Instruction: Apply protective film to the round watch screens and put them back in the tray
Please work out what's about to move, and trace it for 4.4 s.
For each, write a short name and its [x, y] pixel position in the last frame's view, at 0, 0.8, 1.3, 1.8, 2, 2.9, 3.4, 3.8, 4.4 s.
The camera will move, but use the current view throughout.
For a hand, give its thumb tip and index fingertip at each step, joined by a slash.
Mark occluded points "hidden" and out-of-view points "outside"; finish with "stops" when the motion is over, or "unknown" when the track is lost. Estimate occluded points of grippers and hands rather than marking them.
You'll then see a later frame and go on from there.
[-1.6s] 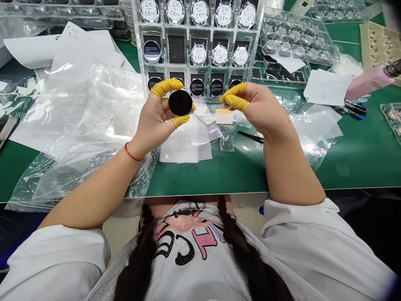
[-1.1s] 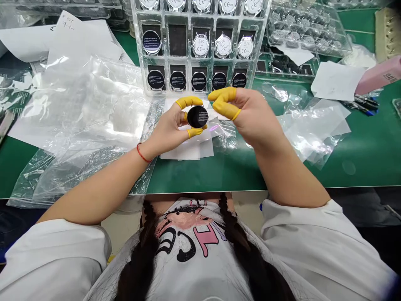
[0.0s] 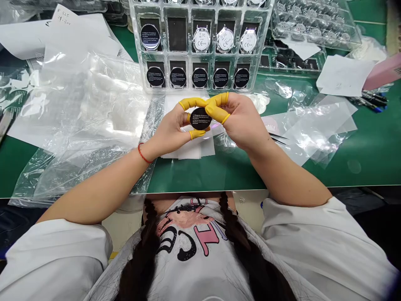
round black-screen watch: [200, 119] [201, 119] [197, 114] [196, 116] [197, 119] [190, 110] [192, 109] [193, 111] [198, 120]
yellow and white scraper card: hidden hidden [227, 108] [204, 108] [202, 107] [198, 123] [219, 94] [196, 120] [205, 105]
left hand: [210, 137]/[204, 105] [210, 137]/[204, 106] [205, 131]/[202, 102] [206, 130]/[200, 103] [207, 133]/[202, 109] [203, 126]/[191, 99] [204, 123]/[192, 98] [205, 126]/[194, 100] [207, 134]/[201, 107]
right hand: [201, 106]/[206, 110] [200, 106]/[204, 111] [221, 115]/[229, 106] [203, 113]/[203, 110] [202, 113]/[199, 109] [195, 122]/[190, 118] [215, 97]/[213, 92] [198, 123]/[193, 119] [206, 113]/[200, 105]

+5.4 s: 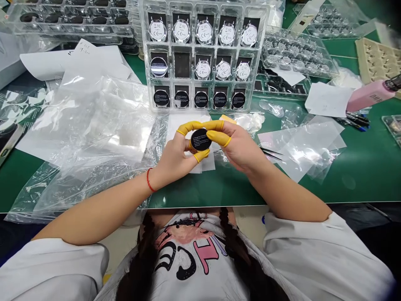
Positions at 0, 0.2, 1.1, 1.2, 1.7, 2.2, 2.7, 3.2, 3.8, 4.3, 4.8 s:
round black-screen watch: [201, 140] [202, 142] [204, 143] [203, 141] [200, 77] [182, 68] stops
round black-screen watch: [203, 69] [203, 69] [203, 69] [203, 69] [203, 69] [203, 69] [204, 71] [192, 102] [197, 134] [199, 139] [195, 135]
small white wiping cloth: [252, 123] [252, 123] [252, 123] [252, 123] [252, 123] [252, 123] [252, 123] [252, 123] [252, 123] [222, 125] [189, 128]
left hand: [209, 153]/[199, 128] [208, 155]/[200, 130] [209, 157]/[204, 131] [210, 155]/[202, 129] [201, 144]/[193, 123] [201, 146]/[200, 126] [200, 146]/[198, 121] [187, 119]/[192, 118] [209, 146]/[202, 124] [208, 154]/[201, 131] [207, 148]/[199, 126]
right hand: [202, 133]/[199, 132] [204, 135]/[203, 135] [206, 124]/[208, 137] [212, 115]/[210, 135] [192, 77]/[198, 68] [200, 57]/[198, 59] [202, 74]/[197, 65] [189, 111]/[189, 104] [206, 132]/[205, 134] [206, 124]/[202, 123] [195, 131]/[189, 127]

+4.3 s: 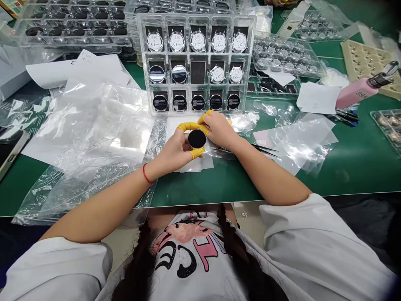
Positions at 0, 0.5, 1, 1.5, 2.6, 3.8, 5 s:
round black-screen watch: [197, 139] [193, 135] [192, 134] [187, 125] [185, 124] [198, 137] [194, 133]
small white wiping cloth: [217, 125] [188, 128] [191, 123] hidden hidden hidden hidden
clear protective film with white text: hidden hidden hidden [208, 122] [205, 124] [198, 137] hidden
left hand: [205, 152]/[198, 131] [204, 146]/[196, 127] [203, 145]/[194, 123] [199, 140]/[188, 113] [197, 136]/[185, 111] [207, 150]/[199, 127] [204, 145]/[196, 125]
right hand: [203, 125]/[199, 124] [193, 131]/[187, 128] [195, 127]/[191, 123] [213, 113]/[210, 115] [208, 122]/[211, 123] [199, 127]/[203, 132] [214, 119]/[216, 113]

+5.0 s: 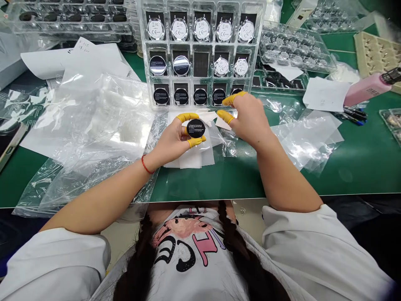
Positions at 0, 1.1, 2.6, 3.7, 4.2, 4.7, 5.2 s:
round black-screen watch: [195, 128] [196, 133] [190, 120] [195, 126] [197, 131] [194, 125] [196, 127]
yellow and white scraper card: [224, 122] [200, 126] [194, 130] [196, 129] [201, 119] [220, 112] hidden
left hand: [205, 141]/[197, 119] [205, 142]/[199, 121] [203, 135]/[192, 111] [201, 138]/[197, 118] [205, 143]/[199, 120] [201, 139]/[193, 116] [202, 141]/[194, 118]
right hand: [216, 114]/[218, 108] [202, 129]/[201, 129] [198, 131]/[191, 130] [200, 131]/[196, 129] [207, 126]/[201, 119] [217, 111]/[217, 106] [198, 135]/[198, 133]

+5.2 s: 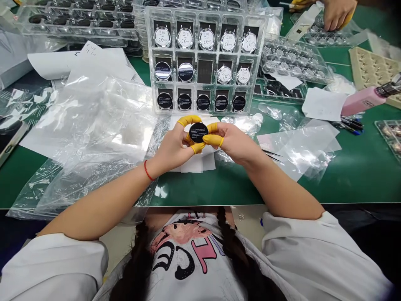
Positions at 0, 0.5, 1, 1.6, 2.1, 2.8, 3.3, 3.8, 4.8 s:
round black-screen watch: [199, 132] [199, 131] [199, 132] [205, 74] stops
round black-screen watch: [224, 74] [224, 74] [224, 74] [224, 74] [224, 75] [199, 136] [201, 138] [192, 141] [198, 133]
small white wiping cloth: hidden hidden hidden hidden hidden hidden hidden [189, 138] [260, 123]
left hand: [205, 147]/[198, 123] [205, 145]/[199, 122] [203, 146]/[202, 122] [199, 140]/[198, 120] [200, 129]/[199, 121] [211, 151]/[208, 123] [210, 154]/[204, 130] [208, 150]/[202, 130] [211, 147]/[198, 122]
right hand: [202, 140]/[201, 139] [204, 141]/[203, 140] [198, 131]/[200, 134] [219, 60]/[217, 58] [215, 79]/[223, 77] [200, 135]/[200, 136] [214, 119]/[211, 116] [193, 139]/[187, 141] [216, 117]/[211, 114]

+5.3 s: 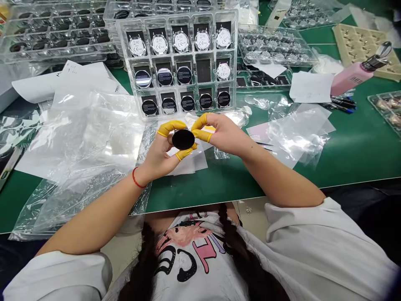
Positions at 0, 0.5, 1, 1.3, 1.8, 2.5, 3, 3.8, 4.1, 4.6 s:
yellow and white scraper card: [207, 132] [207, 132] hidden hidden hidden hidden hidden hidden [211, 134] [209, 106]
clear protective film with white text: [191, 134] [194, 120] [185, 139] [185, 138] [185, 139] [185, 139] [185, 139] [184, 139] hidden hidden
right hand: [194, 134]/[193, 135] [198, 115]/[203, 121] [188, 132]/[194, 136] [187, 132]/[193, 136] [187, 131]/[194, 135] [186, 131]/[193, 134] [186, 130]/[194, 134] [186, 129]/[191, 132] [204, 136]/[210, 127] [206, 113]/[210, 113]

